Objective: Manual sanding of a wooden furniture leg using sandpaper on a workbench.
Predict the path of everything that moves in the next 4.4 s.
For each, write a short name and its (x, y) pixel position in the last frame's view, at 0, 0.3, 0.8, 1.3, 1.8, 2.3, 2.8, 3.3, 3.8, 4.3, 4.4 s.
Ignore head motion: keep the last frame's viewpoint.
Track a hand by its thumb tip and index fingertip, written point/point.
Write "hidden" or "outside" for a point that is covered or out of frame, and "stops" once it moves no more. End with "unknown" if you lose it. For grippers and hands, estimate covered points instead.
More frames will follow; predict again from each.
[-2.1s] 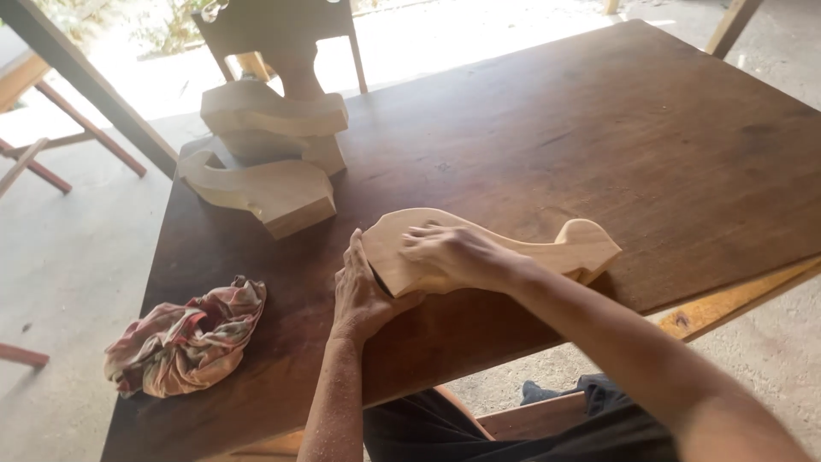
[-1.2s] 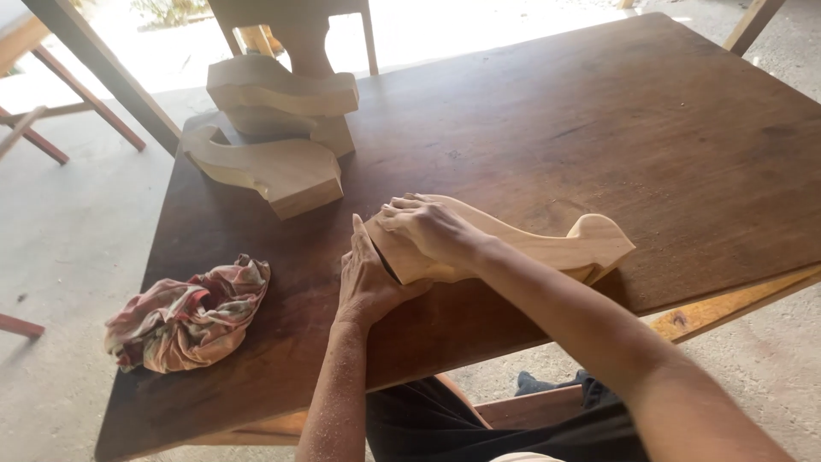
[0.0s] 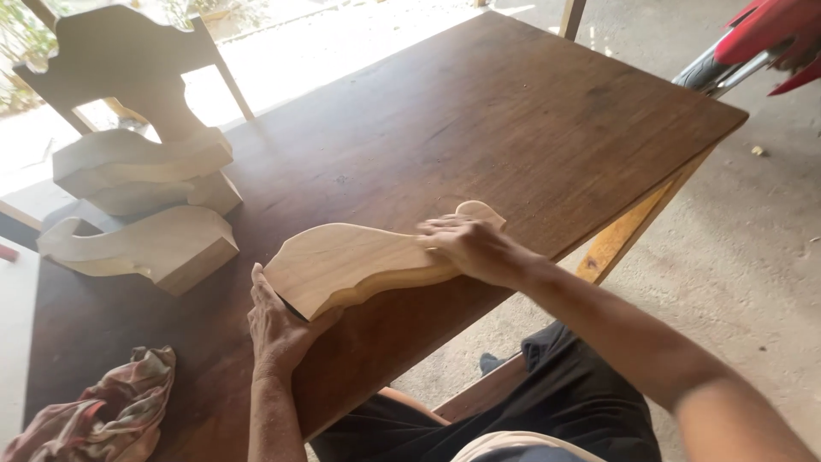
curved wooden furniture leg: (375, 257) (370, 259) (372, 261) (373, 261) (406, 246) (404, 242) (404, 239) (401, 241) (399, 230) (405, 240) (405, 237)
small piece of sandpaper: (431, 239) (400, 250) (372, 238) (380, 261) (366, 273) (351, 286) (349, 251) (343, 259) (338, 277) (338, 303) (345, 288)
left hand: (342, 314)/(252, 264) (338, 312)/(249, 263) (340, 314)/(254, 260) (344, 316)/(253, 266) (415, 337)/(354, 308) (423, 346)/(381, 308) (423, 342)/(382, 307) (417, 342)/(381, 310) (406, 337)/(380, 323) (412, 341)/(376, 327) (409, 342)/(376, 332)
right hand: (421, 251)/(414, 246) (397, 259)/(392, 254) (369, 250)/(365, 246) (392, 255)/(374, 251) (394, 247)/(385, 243) (366, 281)/(348, 279) (358, 295)/(338, 298) (358, 284)/(338, 276) (353, 289)/(329, 286) (351, 297)/(332, 289) (363, 276)/(351, 269)

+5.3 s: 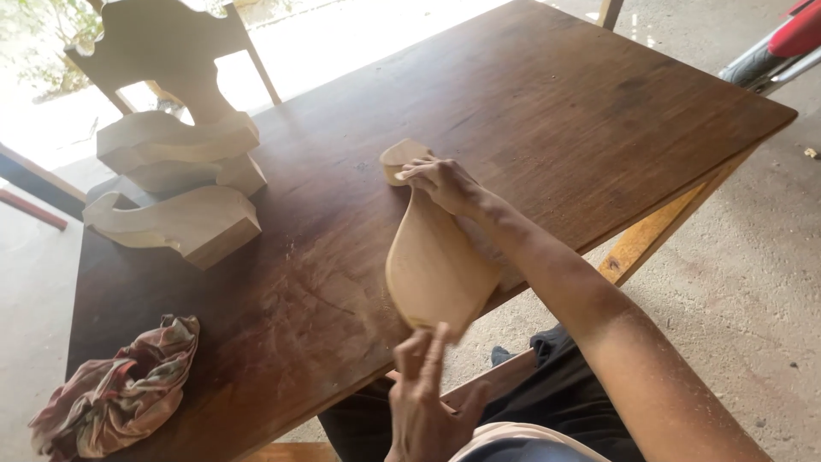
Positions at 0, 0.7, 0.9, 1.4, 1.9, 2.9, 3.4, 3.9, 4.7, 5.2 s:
curved wooden furniture leg: (434, 244) (431, 220) (444, 223) (432, 237) (383, 253) (381, 258) (390, 257) (386, 251) (394, 247) (397, 248)
small piece of sandpaper: (405, 175) (408, 216) (487, 273) (418, 223) (367, 251) (361, 239) (306, 265) hidden hidden (273, 258)
left hand: (483, 383)/(439, 325) (351, 169)/(346, 156) (353, 145)/(349, 136) (341, 167)/(342, 173) (264, 225)/(274, 232) (260, 237)/(268, 242) (218, 252)/(246, 240) (196, 265)/(224, 244) (208, 256)/(228, 248) (205, 261)/(227, 249)
right hand: (406, 181)/(398, 180) (422, 228)/(409, 222) (489, 276)/(472, 259) (433, 229)/(415, 219) (386, 261)/(368, 257) (373, 242)/(355, 239) (323, 270)/(305, 263) (291, 258)/(272, 259) (270, 262)/(263, 264) (281, 266)/(268, 269)

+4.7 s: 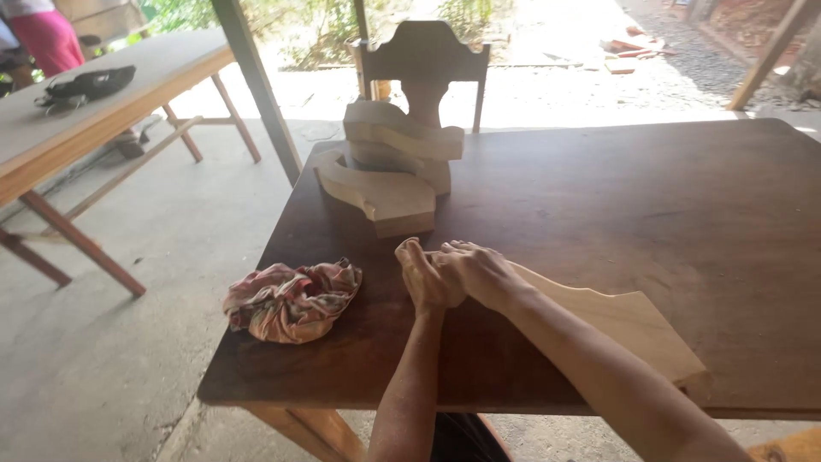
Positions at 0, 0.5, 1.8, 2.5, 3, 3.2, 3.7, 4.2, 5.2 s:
curved wooden furniture leg: (564, 312) (567, 315) (557, 317) (584, 314) (555, 310) (568, 312) (564, 316) (554, 312) (545, 306)
small piece of sandpaper: hidden (456, 268) (493, 282) hidden hidden hidden hidden (583, 319) (560, 318)
left hand: (410, 242)/(416, 241) (407, 244)/(417, 242) (410, 241)/(423, 242) (422, 244)/(428, 241) (418, 245)/(424, 245) (424, 245)/(425, 244) (425, 246)/(425, 244) (456, 239)/(445, 240) (457, 250)/(435, 239)
right hand: (450, 270)/(443, 268) (459, 277)/(447, 274) (499, 289)/(483, 279) (456, 278)/(441, 270) (458, 283)/(445, 274) (458, 278)/(448, 274) (452, 281)/(442, 271) (581, 333)/(568, 315) (542, 301)/(556, 301)

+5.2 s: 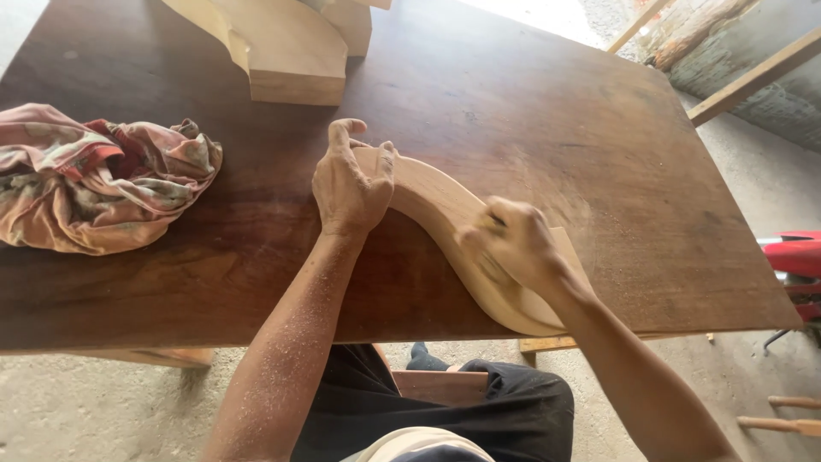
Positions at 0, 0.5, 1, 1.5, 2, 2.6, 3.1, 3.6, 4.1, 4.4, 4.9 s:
curved wooden furniture leg: (472, 237) (488, 248) (487, 251) (490, 241) (493, 246) (483, 243) (488, 238) (488, 244) (483, 242) (483, 250) (481, 248)
small piece of sandpaper: (480, 252) (447, 238) (426, 212) (423, 210) (423, 222) (456, 265) (467, 268) (471, 278) (476, 282) (490, 303) (494, 292)
left hand: (384, 148)/(356, 125) (368, 141)/(352, 123) (368, 147)/(356, 124) (366, 146)/(354, 124) (368, 144)/(357, 126) (375, 149)/(362, 131) (382, 144)/(367, 122) (382, 149)/(364, 129) (379, 151)/(364, 130) stops
right hand: (465, 231)/(479, 232) (431, 204)/(442, 210) (409, 181)/(423, 185) (403, 181)/(418, 184) (414, 180)/(427, 189) (443, 230)/(461, 236) (457, 232)/(475, 236) (457, 241)/(475, 246) (463, 250)/(482, 256) (472, 266)/(488, 272) (472, 256)/(488, 265)

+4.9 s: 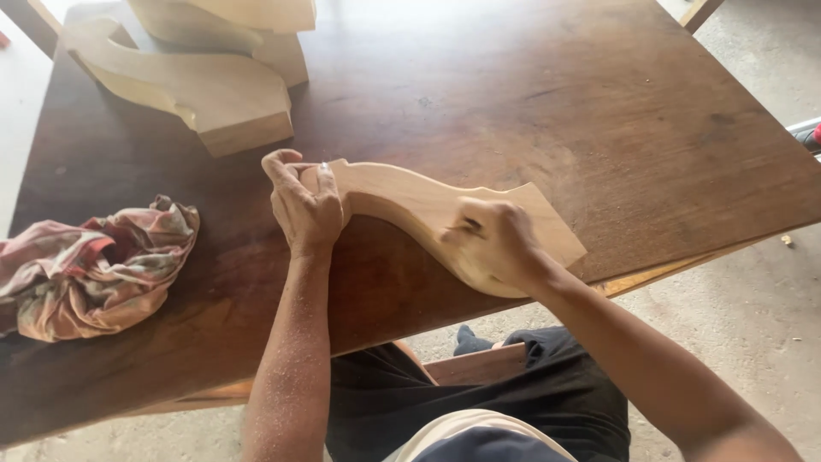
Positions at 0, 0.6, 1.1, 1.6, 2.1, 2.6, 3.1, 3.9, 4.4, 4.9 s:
curved wooden furniture leg: (446, 221) (459, 217) (467, 223) (456, 218) (454, 227) (454, 223) (456, 222) (443, 220) (442, 217) (449, 225)
small piece of sandpaper: (470, 259) (410, 228) (400, 225) (391, 217) (388, 219) (382, 212) (378, 213) (493, 263) (468, 249) (424, 197)
right hand: (438, 231)/(457, 234) (388, 197)/(405, 197) (388, 194)/(404, 192) (366, 189)/(384, 185) (359, 196)/(376, 189) (357, 189)/(374, 184) (359, 183)/(376, 186) (457, 234)/(481, 236) (438, 223)/(461, 228) (419, 197)/(437, 170)

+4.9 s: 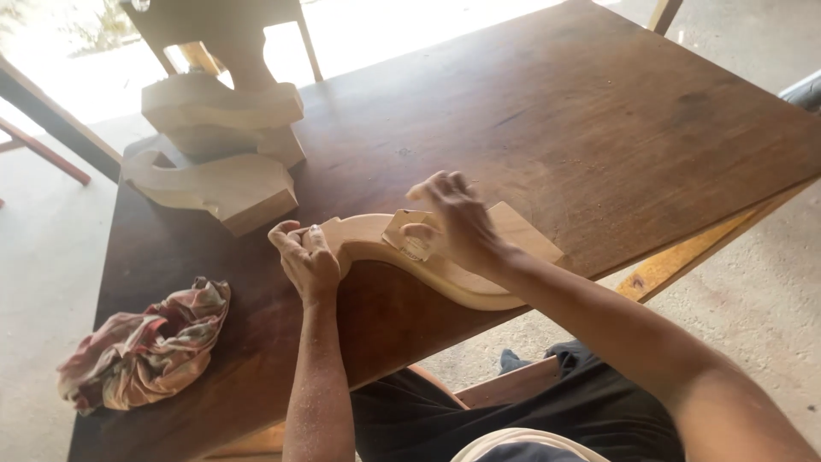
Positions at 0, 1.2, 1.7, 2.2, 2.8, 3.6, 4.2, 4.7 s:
small piece of sandpaper: (408, 235) (409, 242) (431, 252) (467, 267) (453, 262) (365, 231) (358, 233) (347, 230)
right hand: (404, 236)/(414, 209) (408, 260)/(401, 254) (430, 262)/(421, 259) (457, 276)/(451, 271) (443, 275)/(445, 266) (368, 234)/(363, 233) (366, 238)/(359, 239) (351, 235)/(347, 234)

